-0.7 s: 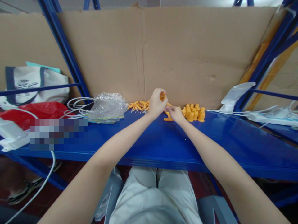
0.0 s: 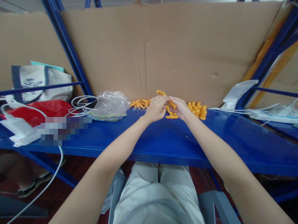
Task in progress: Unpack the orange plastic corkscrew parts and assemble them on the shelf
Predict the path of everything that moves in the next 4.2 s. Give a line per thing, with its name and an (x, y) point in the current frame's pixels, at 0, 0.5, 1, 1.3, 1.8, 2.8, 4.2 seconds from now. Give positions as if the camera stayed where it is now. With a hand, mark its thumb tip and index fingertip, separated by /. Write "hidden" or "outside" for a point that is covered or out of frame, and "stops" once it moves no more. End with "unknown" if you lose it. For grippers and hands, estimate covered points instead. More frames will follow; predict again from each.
orange T-handle corkscrew: (162, 94) (162, 111) (163, 108) (163, 108) (163, 109) (162, 109) (159, 109)
orange plastic corkscrew sleeve: (172, 105) (169, 111) (169, 108) (169, 108) (168, 109) (169, 110) (188, 105)
left hand: (164, 107)/(170, 101) (160, 112)/(163, 112) (160, 110)/(165, 110) (160, 110)/(164, 109) (159, 110)/(165, 108) (159, 111)/(165, 109) (158, 109)/(160, 109)
right hand: (166, 95)/(167, 100) (163, 113)/(163, 112) (167, 110)/(166, 109) (166, 109)/(166, 106) (166, 110)/(165, 109) (169, 113)/(167, 109) (186, 113)/(183, 110)

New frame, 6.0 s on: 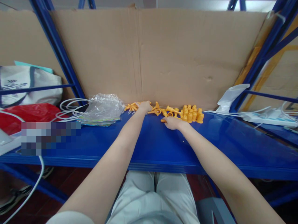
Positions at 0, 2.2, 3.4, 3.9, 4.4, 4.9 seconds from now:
orange T-handle corkscrew: hidden (185, 93) (153, 113) (154, 112) (154, 113) (154, 115)
orange plastic corkscrew sleeve: hidden (175, 103) (161, 113) (163, 114) stops
right hand: (166, 122)/(163, 121) (175, 101)/(174, 102) (161, 113)/(160, 113) (162, 117)/(161, 115) (161, 116)/(161, 114) (164, 116)/(164, 115)

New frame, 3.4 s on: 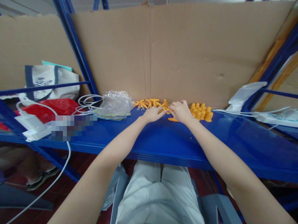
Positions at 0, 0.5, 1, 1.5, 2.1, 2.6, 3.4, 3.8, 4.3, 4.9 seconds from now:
orange plastic corkscrew sleeve: (169, 110) (171, 111) (170, 111) (170, 112) (170, 113) (170, 110) (188, 101) (206, 110) (205, 113) hidden
left hand: (166, 112)/(164, 112) (162, 112)/(162, 109) (161, 113)/(161, 110) (162, 115)/(163, 114) (159, 115)/(161, 113) (160, 113)/(161, 112) (160, 109)/(156, 111) (161, 110)/(157, 114) (160, 113)/(158, 115) (163, 110)/(159, 111)
right hand: (170, 110)/(168, 110) (170, 114)/(169, 112) (169, 113)/(169, 111) (171, 113)/(171, 112) (168, 116)/(170, 113) (172, 110)/(169, 108) (186, 103)/(187, 101) (200, 112)/(203, 110) (196, 112)/(198, 115) (190, 101)/(190, 103)

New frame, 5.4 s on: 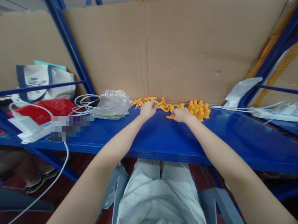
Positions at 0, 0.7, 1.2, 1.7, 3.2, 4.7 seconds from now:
orange T-handle corkscrew: (163, 101) (163, 101) (163, 100) (166, 105) (162, 107) (164, 110)
orange plastic corkscrew sleeve: hidden hidden hidden hidden (167, 111) (170, 106)
left hand: (156, 105)/(156, 105) (156, 105)/(157, 101) (163, 106)/(164, 104) (165, 104)/(165, 105) (164, 105)/(162, 111) (166, 111)/(165, 111)
right hand: (172, 114)/(172, 113) (170, 115)/(169, 118) (169, 118)/(169, 118) (169, 118)/(169, 117) (165, 115)/(163, 113) (169, 95)/(173, 103)

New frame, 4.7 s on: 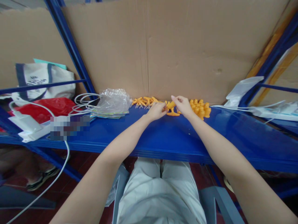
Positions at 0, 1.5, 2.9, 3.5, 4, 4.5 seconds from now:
orange T-handle corkscrew: (165, 109) (159, 109) (152, 111) (152, 111) (153, 103) (157, 97)
orange plastic corkscrew sleeve: (171, 105) (168, 106) (191, 93) (212, 116) (209, 113) (209, 113)
left hand: (166, 110)/(165, 110) (166, 109)/(163, 110) (161, 107)/(160, 111) (161, 107)/(160, 110) (154, 104)/(154, 105) (158, 104)/(160, 102)
right hand: (169, 94)/(173, 102) (170, 105)/(167, 106) (188, 93)/(190, 92) (208, 114)/(207, 116) (207, 107)/(208, 107) (181, 108)/(178, 108)

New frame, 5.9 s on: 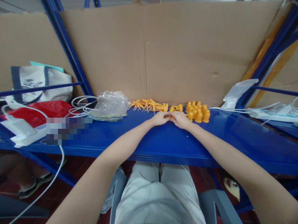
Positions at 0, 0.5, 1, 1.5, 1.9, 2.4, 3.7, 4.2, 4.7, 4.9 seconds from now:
orange T-handle corkscrew: (167, 116) (165, 113) (167, 107) (167, 109) (167, 108) (166, 112) (154, 104) stops
orange plastic corkscrew sleeve: (172, 116) (170, 112) (175, 107) (176, 108) (175, 107) (174, 108) (182, 107) (186, 116) (182, 113) hidden
left hand: (169, 117)/(172, 117) (169, 115)/(169, 114) (168, 108)/(171, 107) (169, 111)/(169, 109) (168, 108)/(170, 107) (167, 108)/(169, 108) (160, 105)/(159, 105) (158, 105)/(158, 102) (159, 106)/(159, 103) (157, 110)/(157, 105)
right hand: (169, 118)/(166, 113) (172, 111)/(164, 107) (176, 109)/(172, 103) (177, 109)/(174, 107) (173, 109)/(173, 106) (173, 109)/(171, 108) (179, 109)/(181, 109) (183, 115)/(182, 113) (181, 115)/(178, 114) (177, 115)/(176, 114)

